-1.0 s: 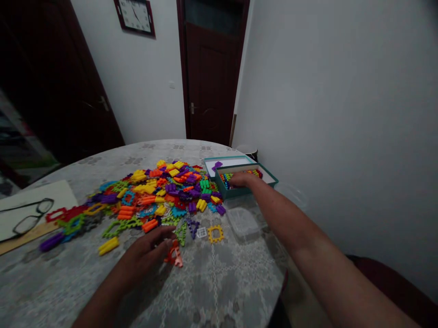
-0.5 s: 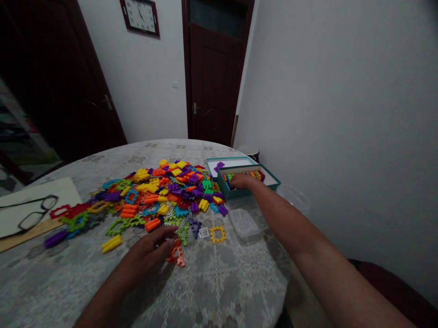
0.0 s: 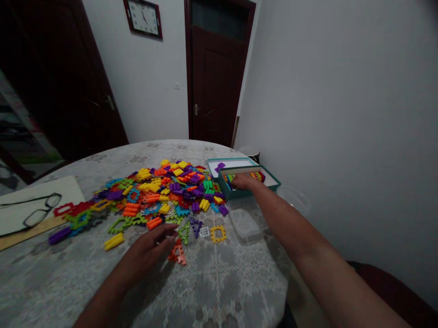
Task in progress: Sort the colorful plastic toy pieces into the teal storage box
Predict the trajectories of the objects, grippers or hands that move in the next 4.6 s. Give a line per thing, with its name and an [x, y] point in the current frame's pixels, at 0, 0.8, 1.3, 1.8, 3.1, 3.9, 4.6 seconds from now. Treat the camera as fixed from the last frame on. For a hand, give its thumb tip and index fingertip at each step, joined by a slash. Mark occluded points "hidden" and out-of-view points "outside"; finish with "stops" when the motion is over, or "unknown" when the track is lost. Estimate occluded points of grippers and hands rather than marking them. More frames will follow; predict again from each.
dark purple square piece: hidden hidden hidden [174, 232] [184, 232] [179, 236] [189, 234]
green square piece: hidden hidden hidden hidden [166, 233] [172, 237] [183, 233]
left hand: [178, 235]/[179, 227] [116, 227]/[115, 217] [143, 234]/[146, 225] unknown
right hand: [232, 183]/[235, 181] [186, 249]/[178, 252] [189, 240]/[181, 243] [185, 240]/[178, 239] [193, 224]/[189, 226] [186, 235]/[182, 231] [193, 237]/[186, 235]

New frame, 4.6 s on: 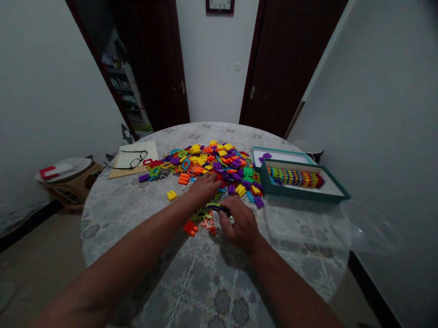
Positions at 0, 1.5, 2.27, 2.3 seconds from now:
green square piece: [214, 206] [216, 194] [219, 196] [219, 196]
left hand: [214, 190]/[220, 186] [215, 202]/[217, 201] [218, 204]/[220, 202] [219, 204]/[221, 202]
right hand: [222, 212]/[216, 209] [222, 198]/[222, 198] [223, 199]/[228, 201] [223, 199]/[228, 202]

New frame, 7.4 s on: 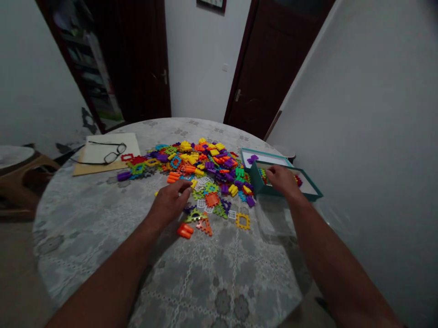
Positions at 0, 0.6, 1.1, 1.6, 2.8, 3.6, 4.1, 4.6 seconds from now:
orange square piece: [212, 200] [211, 199] [219, 197] [221, 197] [218, 202] [221, 196] [220, 194] [215, 202]
blue square piece: hidden hidden [209, 192] [209, 192] [209, 192] [211, 185] [212, 181] [212, 194]
left hand: [192, 189]/[194, 188] [198, 205]/[202, 196] [197, 223]/[201, 207] [193, 205]/[199, 202] [195, 202]/[199, 199] [203, 195]/[215, 185] [204, 180]/[209, 178] [213, 202]/[208, 200]
right hand: [267, 173]/[266, 176] [213, 203]/[213, 193] [224, 198]/[220, 192] [226, 196]/[221, 192] [222, 199]/[216, 197] [226, 195]/[220, 190] [226, 193]/[220, 187] [219, 197]/[214, 192]

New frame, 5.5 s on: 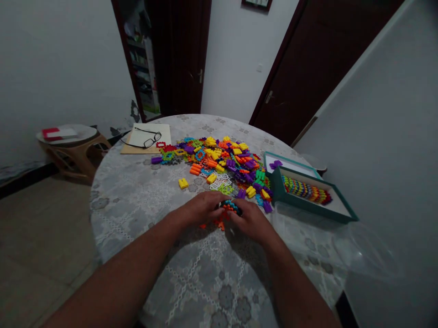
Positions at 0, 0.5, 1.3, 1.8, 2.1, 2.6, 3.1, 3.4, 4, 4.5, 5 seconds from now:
orange triangle piece: [220, 225] [220, 225] [220, 225] [220, 225] [220, 225] [220, 225] [220, 225] [220, 225] [217, 215] [221, 210] [220, 205]
orange square piece: [231, 208] [245, 203] [290, 189] hidden hidden hidden hidden hidden hidden hidden hidden
blue square piece: [231, 205] [250, 196] hidden hidden hidden hidden hidden hidden hidden hidden hidden
left hand: [224, 211]/[232, 204] [224, 203]/[232, 194] [223, 200]/[226, 198] [222, 200]/[225, 198] [222, 201]/[226, 200] [222, 202]/[225, 200] [203, 177]/[203, 177] [209, 189]/[210, 188] [202, 201]/[208, 197] [206, 199]/[217, 188] [221, 208]/[225, 202]
right hand: [229, 212]/[227, 214] [252, 200]/[252, 209] [293, 191]/[298, 190] [291, 190]/[295, 192] [290, 189]/[292, 192] unknown

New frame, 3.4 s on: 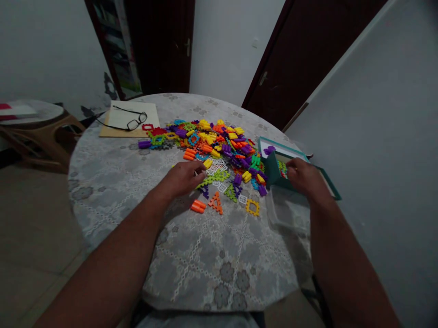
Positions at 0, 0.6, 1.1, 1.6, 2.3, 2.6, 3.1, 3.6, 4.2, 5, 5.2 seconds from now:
orange triangle piece: [216, 203] [214, 200] [218, 195] [218, 190] [207, 170] [206, 170] [214, 182] [219, 195] [218, 192] [211, 168] [216, 175]
green triangle piece: [231, 193] hidden hidden hidden [228, 192] [229, 192] [232, 184] [223, 191] [218, 188] [210, 164] [214, 172]
purple triangle piece: [204, 190] [204, 190] [204, 190] [204, 190] [204, 190] [204, 190] [204, 190] hidden hidden [216, 197] [228, 186]
left hand: [206, 174]/[206, 173] [198, 187]/[204, 183] [203, 185]/[213, 174] [219, 193]/[222, 188] [204, 173]/[207, 168] [203, 173]/[206, 170] [209, 183]/[213, 181] [215, 193]/[223, 191] [211, 188]/[216, 184] [209, 170]/[208, 164] [213, 176]/[213, 172]
right hand: [289, 169]/[285, 166] [216, 205]/[216, 199] [226, 198]/[221, 189] [223, 197]/[217, 185] [225, 195]/[226, 186] [228, 194]/[229, 189] [238, 189]/[237, 190] [229, 192]/[225, 196] [227, 191]/[221, 188] [217, 202]/[217, 200] [228, 193]/[226, 194]

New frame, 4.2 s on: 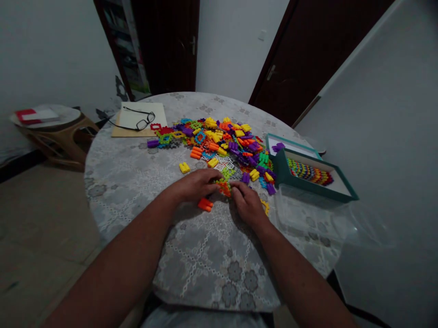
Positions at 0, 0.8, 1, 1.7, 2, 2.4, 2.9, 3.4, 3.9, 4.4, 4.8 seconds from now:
orange triangle piece: [225, 190] [218, 166] [222, 173] [227, 197] [226, 196] [224, 195] [227, 194] [290, 198] [286, 199] [288, 209] [288, 207]
green triangle piece: [225, 186] [216, 162] [221, 170] [226, 194] [224, 193] [224, 193] [227, 191] [292, 196] [287, 194] stops
purple triangle piece: hidden [223, 195] [235, 185] [227, 190] [224, 189] [225, 190] [229, 188] [294, 193] [289, 191] hidden hidden
left hand: [218, 187]/[224, 183] [216, 168]/[215, 162] [220, 174]/[220, 170] [221, 196]/[225, 185] [220, 196]/[224, 187] [220, 195]/[230, 186] [228, 188]/[230, 184] [232, 188]/[228, 185] [233, 187]/[228, 184] [227, 183]/[224, 182] [229, 186]/[226, 184]
right hand: [234, 189]/[228, 186] [224, 200]/[224, 198] [235, 191]/[234, 193] [233, 189]/[231, 197] [231, 192]/[227, 189] [225, 199]/[224, 190] [228, 197]/[227, 191] [298, 201]/[294, 195] [295, 198]/[291, 188] [299, 198]/[294, 192] [296, 211]/[290, 202]

